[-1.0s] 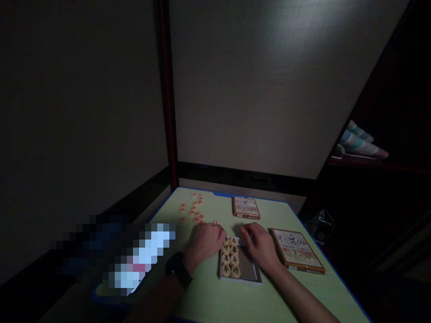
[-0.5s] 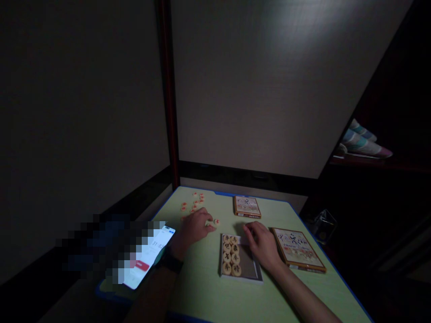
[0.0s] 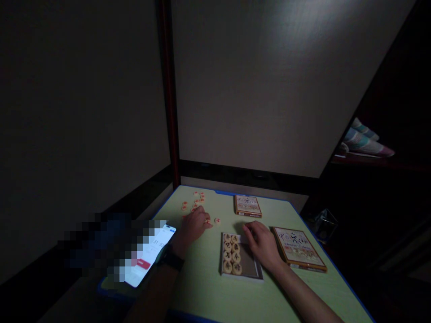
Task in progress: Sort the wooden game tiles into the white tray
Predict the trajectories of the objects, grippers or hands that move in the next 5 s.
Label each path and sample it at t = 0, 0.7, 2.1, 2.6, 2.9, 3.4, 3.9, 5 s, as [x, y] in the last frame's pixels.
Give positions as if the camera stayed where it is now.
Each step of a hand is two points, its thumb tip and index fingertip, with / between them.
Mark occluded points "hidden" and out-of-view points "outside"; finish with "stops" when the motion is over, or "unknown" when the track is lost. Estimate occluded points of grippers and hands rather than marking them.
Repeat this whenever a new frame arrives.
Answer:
round wooden tile with red character: [217, 221] [217, 221] [217, 221] [217, 221] [217, 221] [216, 220] [210, 216] [208, 213]
left hand: [209, 225]/[209, 223] [204, 223]/[202, 219] [202, 225]/[205, 214] [203, 224]/[205, 215] [201, 225]/[203, 213] [239, 252]/[236, 251] [246, 267]/[242, 266] [231, 240]/[230, 240]
right hand: [245, 227]/[244, 231] [244, 227]/[243, 232] [243, 228]/[242, 233] [243, 228]/[243, 233] [246, 226]/[245, 230] [220, 224]/[217, 219] [216, 217]/[209, 216] [204, 192]/[200, 195]

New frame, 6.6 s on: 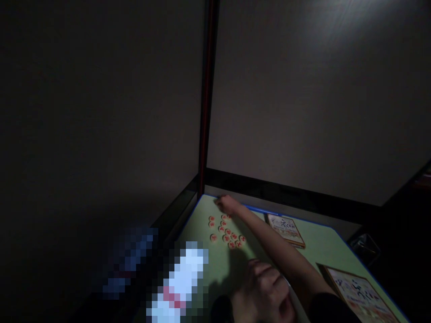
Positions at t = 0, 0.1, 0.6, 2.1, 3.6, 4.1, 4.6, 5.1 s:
round wooden tile with red character: hidden hidden hidden [250, 214] [296, 264] [292, 271] [289, 278] [285, 284]
left hand: [282, 297]/[282, 294] [282, 297]/[283, 294] [283, 300]/[282, 298] [261, 243]/[264, 251] [300, 261]/[293, 256] [268, 254]/[269, 261] [270, 258]/[270, 265] [270, 257]/[270, 267]
right hand: [221, 207]/[218, 210] [220, 207]/[216, 210] [228, 221]/[217, 224] [251, 218]/[246, 214] [297, 271]/[294, 264] [294, 293]/[288, 292] [296, 293]/[287, 287] [294, 290]/[286, 285]

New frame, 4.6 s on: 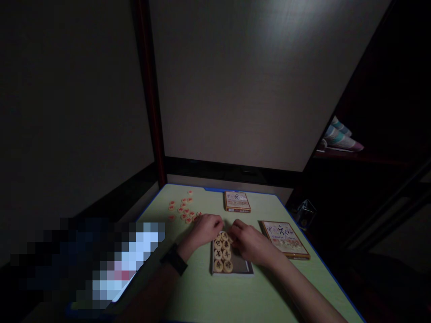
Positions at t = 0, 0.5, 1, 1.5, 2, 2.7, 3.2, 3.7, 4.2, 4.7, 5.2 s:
left hand: [220, 223]/[222, 229] [220, 222]/[221, 230] [220, 223]/[222, 230] [221, 223]/[221, 230] [215, 214]/[218, 217] [214, 213]/[219, 211] [171, 216]/[174, 215] [179, 200]/[179, 201] [185, 199]/[187, 198] [230, 216]/[234, 207] [236, 219]/[229, 209]
right hand: [237, 242]/[232, 240] [237, 241]/[231, 239] [236, 240]/[232, 240] [236, 241]/[231, 240] [241, 233]/[232, 228] [241, 228]/[233, 226] [241, 227]/[234, 226] [242, 227]/[235, 225] [243, 226]/[236, 224] [236, 221]/[230, 209] [238, 220]/[236, 211]

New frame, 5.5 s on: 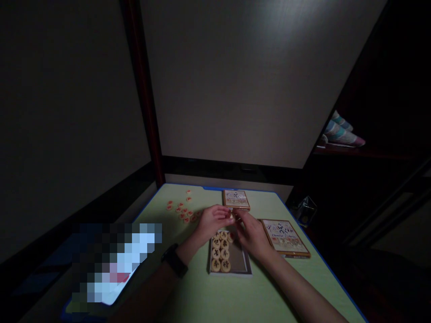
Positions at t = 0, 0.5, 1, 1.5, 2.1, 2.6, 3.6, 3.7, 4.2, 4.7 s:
round wooden tile with red character: [232, 215] [229, 213] [229, 216] [229, 231] [235, 221] [229, 227] hidden hidden hidden hidden
round wooden tile with red character: hidden hidden hidden hidden [225, 223] [226, 225] [227, 229] [227, 230] [226, 232] [225, 233]
left hand: [235, 223]/[228, 212] [231, 228]/[228, 213] [232, 221]/[228, 213] [228, 239]/[229, 230] [226, 235]/[227, 218] [229, 234]/[230, 219] [230, 237]/[233, 233] stops
right hand: [236, 222]/[230, 212] [233, 227]/[223, 217] [233, 224]/[228, 216] [227, 237]/[221, 228] [230, 226]/[228, 219] [227, 231]/[222, 222] [242, 240]/[235, 232] [241, 241]/[235, 233] [241, 239]/[235, 239] [240, 238]/[234, 238]

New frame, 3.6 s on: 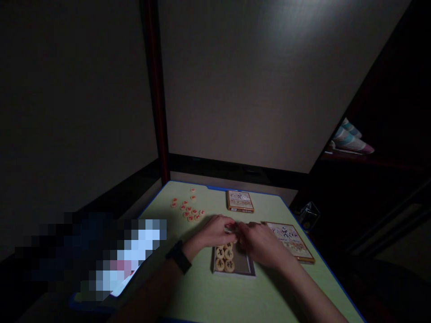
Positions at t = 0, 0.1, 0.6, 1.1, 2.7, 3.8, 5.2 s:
round wooden tile with red character: hidden hidden hidden hidden hidden [195, 203] [227, 208]
right hand: [245, 241]/[239, 233] [245, 242]/[238, 234] [244, 240]/[239, 240] [244, 239]/[238, 239] [243, 227]/[242, 231] [244, 226]/[242, 230] [245, 211]/[242, 207]

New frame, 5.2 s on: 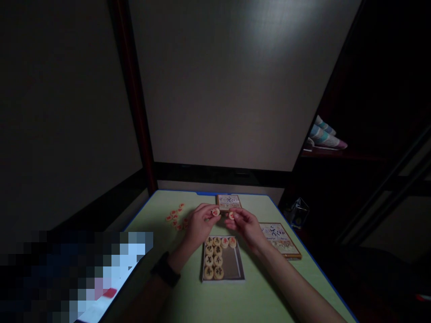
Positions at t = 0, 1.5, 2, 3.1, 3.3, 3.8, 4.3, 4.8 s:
round wooden tile with red character: [215, 213] [221, 222] hidden hidden hidden hidden [222, 217] hidden
round wooden tile with red character: [232, 215] [228, 221] [227, 221] [225, 223] [225, 223] [226, 221] [230, 222] [225, 223]
left hand: [218, 216]/[219, 208] [223, 220]/[224, 214] [225, 225]/[226, 217] [226, 226]/[224, 216] [226, 228]/[225, 218] [224, 220]/[226, 217] [221, 216]/[225, 216] [224, 222]/[226, 219]
right hand: [232, 214]/[230, 211] [224, 225]/[225, 221] [226, 225]/[223, 219] [226, 227]/[220, 218] [225, 230]/[217, 223] [226, 224]/[223, 217] [226, 225]/[229, 218] [224, 228]/[223, 220]

